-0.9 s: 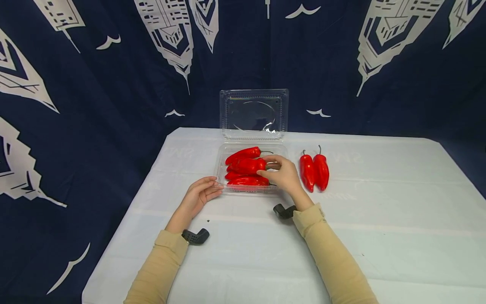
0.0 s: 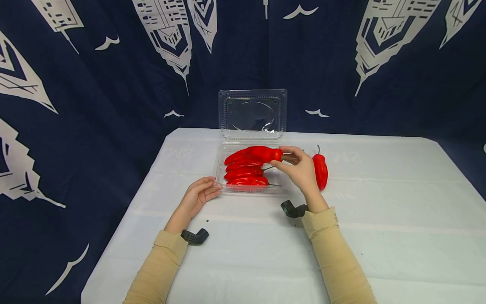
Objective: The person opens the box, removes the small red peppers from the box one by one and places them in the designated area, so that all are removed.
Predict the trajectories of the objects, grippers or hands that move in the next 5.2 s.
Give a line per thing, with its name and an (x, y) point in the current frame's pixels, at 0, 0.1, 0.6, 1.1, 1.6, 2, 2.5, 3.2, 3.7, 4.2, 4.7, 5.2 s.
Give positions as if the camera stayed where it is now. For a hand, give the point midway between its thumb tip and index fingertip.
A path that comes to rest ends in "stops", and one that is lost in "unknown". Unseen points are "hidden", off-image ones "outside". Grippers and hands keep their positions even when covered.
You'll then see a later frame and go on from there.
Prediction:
small red pepper: (264, 154) (267, 151) (286, 141) (299, 139) (314, 136) (324, 139) (334, 147) (343, 158) (340, 164) stops
right hand: (282, 155) (285, 152) (305, 143) (320, 141) (336, 138) (345, 138) (354, 138) (357, 143) (351, 148) (353, 151) (350, 154) (347, 159)

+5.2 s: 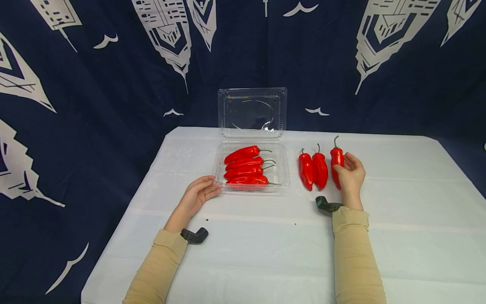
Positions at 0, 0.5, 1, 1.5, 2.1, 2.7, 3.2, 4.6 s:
right hand: (347, 157) (345, 159) (344, 160) (343, 162) (346, 159) (349, 148) (336, 143) (282, 156)

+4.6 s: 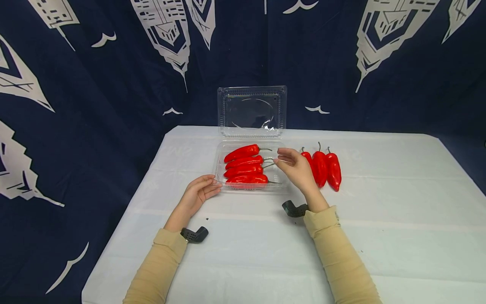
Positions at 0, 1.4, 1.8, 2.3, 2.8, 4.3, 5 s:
right hand: (282, 155) (264, 170) (263, 173) (261, 174) stops

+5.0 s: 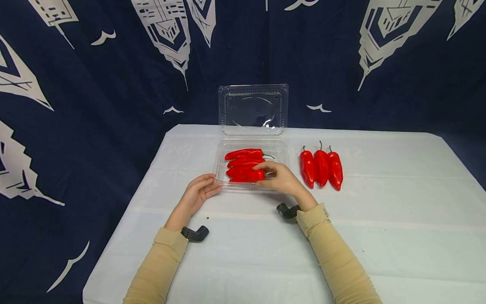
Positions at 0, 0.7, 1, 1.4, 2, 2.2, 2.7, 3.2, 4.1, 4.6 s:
small red pepper: (248, 175) (254, 169) (262, 163) (277, 156) (299, 151) (306, 150) (322, 148) (337, 149) (358, 156) (360, 160)
right hand: (260, 177) (271, 164) (279, 157) (294, 149) (316, 140) (322, 139) (338, 135) (353, 134) (371, 140) (373, 144)

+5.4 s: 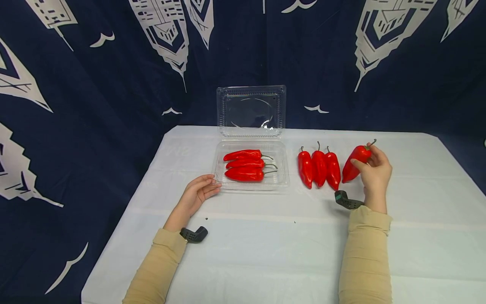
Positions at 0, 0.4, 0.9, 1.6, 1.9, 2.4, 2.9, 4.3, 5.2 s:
small red pepper: (355, 163) (354, 162) (350, 164) (348, 168) stops
right hand: (368, 150) (366, 152) (362, 154) (358, 159) (357, 161) (355, 163) (360, 160) (360, 134) (304, 142)

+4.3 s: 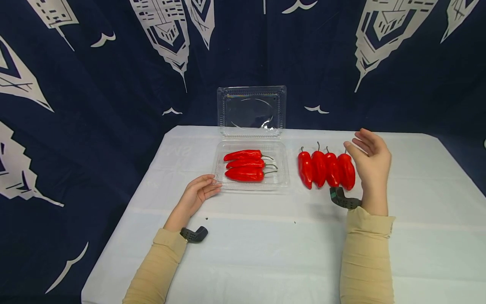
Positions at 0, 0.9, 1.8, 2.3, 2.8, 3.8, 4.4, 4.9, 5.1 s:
right hand: (360, 135) (304, 142) (270, 160) (265, 164) (261, 169) (257, 173) (255, 177) (253, 180) (254, 180)

